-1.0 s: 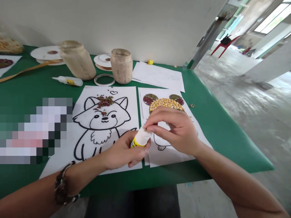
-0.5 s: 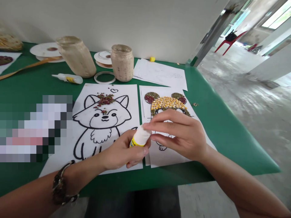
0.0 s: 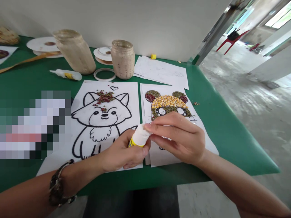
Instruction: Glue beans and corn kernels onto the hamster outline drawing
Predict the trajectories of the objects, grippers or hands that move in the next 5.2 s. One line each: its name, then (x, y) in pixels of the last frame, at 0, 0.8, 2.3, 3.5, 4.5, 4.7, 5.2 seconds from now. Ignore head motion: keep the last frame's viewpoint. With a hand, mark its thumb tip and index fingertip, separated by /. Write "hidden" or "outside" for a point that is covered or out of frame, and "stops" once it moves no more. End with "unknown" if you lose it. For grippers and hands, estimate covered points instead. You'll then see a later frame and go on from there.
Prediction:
small green mung bean: hidden (150, 119) (159, 118) stops
left hand: (154, 151)/(140, 156) (148, 144)/(136, 149) (146, 147)/(137, 151) stops
right hand: (151, 136)/(144, 132) (159, 127)/(149, 123) (162, 119)/(159, 121) stops

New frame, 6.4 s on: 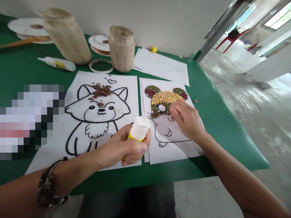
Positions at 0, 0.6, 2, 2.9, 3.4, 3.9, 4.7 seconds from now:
small green mung bean: hidden hidden (150, 126) hidden hidden hidden (155, 132)
left hand: (149, 147)/(138, 151) (149, 153)/(139, 154) (154, 160)/(144, 158) (150, 160)/(138, 159) (151, 165)/(137, 162) (152, 161)/(137, 160) (149, 157)/(139, 157)
right hand: (171, 109)/(174, 119) (121, 88)/(131, 97) (155, 126)/(150, 127) (150, 142)/(144, 133) (152, 143)/(145, 141) (152, 143)/(148, 141) (156, 135)/(156, 133)

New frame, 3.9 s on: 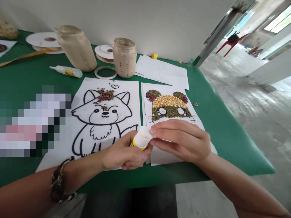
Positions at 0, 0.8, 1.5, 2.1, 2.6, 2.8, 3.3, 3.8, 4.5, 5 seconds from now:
small green mung bean: hidden (154, 133) (154, 133) (161, 130) (162, 117) (161, 119) (161, 119) (161, 120) hidden hidden
left hand: (152, 159)/(138, 159) (150, 156)/(140, 156) (149, 158)/(141, 157) (150, 159)/(140, 157) (149, 158)/(140, 157) (149, 158)/(140, 157) (149, 160)/(141, 158) (150, 160)/(141, 159) (149, 166)/(141, 163) (148, 166)/(140, 163)
right hand: (152, 142)/(148, 141) (156, 136)/(155, 133) (157, 134)/(153, 133) (161, 131)/(160, 131) (165, 118)/(163, 121) (163, 119)/(161, 122) (163, 119)/(161, 122) (163, 121)/(162, 123) (145, 108)/(153, 112) (103, 109)/(106, 105)

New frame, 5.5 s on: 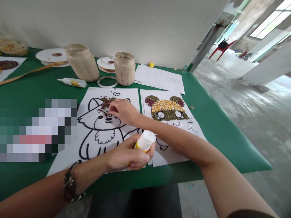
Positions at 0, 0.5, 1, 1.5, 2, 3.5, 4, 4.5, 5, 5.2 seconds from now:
small green mung bean: hidden hidden hidden (138, 112) (145, 116) hidden hidden hidden (149, 125) (160, 121)
left hand: (151, 160)/(144, 158) (152, 154)/(144, 155) (152, 154)/(144, 154) (153, 154)/(145, 154) (154, 151)/(147, 151) (152, 151)/(145, 151) (149, 150)/(143, 150) (146, 143)/(143, 147) (147, 137)/(143, 140) (149, 139)/(144, 141)
right hand: (108, 111)/(109, 113) (141, 106)/(141, 106) (138, 117)/(136, 117) (140, 114)/(137, 114) (149, 114)/(146, 113) (151, 135)/(145, 131) (150, 135)/(146, 130) (151, 135)/(145, 129) (156, 132)/(150, 126) (169, 124)/(160, 121)

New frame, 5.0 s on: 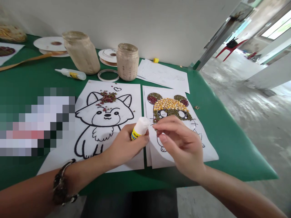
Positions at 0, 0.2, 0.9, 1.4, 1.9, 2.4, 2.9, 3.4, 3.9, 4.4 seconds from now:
small green mung bean: (152, 126) (164, 121) (164, 121) (164, 120) (163, 121) (164, 121) (163, 120) (162, 120) (162, 121) (165, 121)
left hand: (148, 138)/(144, 141) (150, 140)/(144, 142) (152, 144)/(144, 147) (150, 145)/(144, 148) (151, 145)/(145, 148) stops
right hand: (160, 134)/(153, 127) (174, 125)/(164, 122) (166, 122)/(164, 121) (168, 122)/(163, 121) (166, 121)/(163, 123) (166, 122)/(165, 124) (165, 122)/(164, 123) (165, 120)/(163, 122) (166, 122)/(164, 123) (167, 121)/(167, 122)

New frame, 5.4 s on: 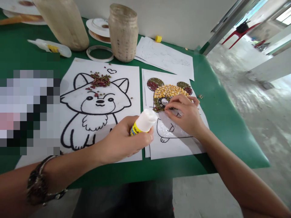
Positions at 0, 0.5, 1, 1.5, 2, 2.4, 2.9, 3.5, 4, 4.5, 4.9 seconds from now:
small green mung bean: (132, 97) (132, 97) (132, 97) (132, 97) (131, 96) (131, 95) hidden hidden hidden (156, 127) (159, 129)
left hand: (153, 140)/(145, 141) (153, 141)/(144, 142) (153, 142)/(145, 142) (155, 147)/(146, 150) (153, 151)/(148, 152) (154, 150)/(148, 149) (160, 153)/(153, 156) (159, 148)/(149, 148) (157, 155)/(146, 151) (155, 154)/(147, 153) (156, 156)/(147, 156)
right hand: (167, 109)/(166, 112) (170, 109)/(168, 107) (172, 106)/(175, 111) (163, 95)/(179, 110) (129, 97)/(131, 98) (133, 97)/(132, 99) (167, 120)/(160, 122) (163, 129)/(150, 123) (162, 133)/(151, 130) (163, 135)/(153, 134) (164, 136)/(159, 136)

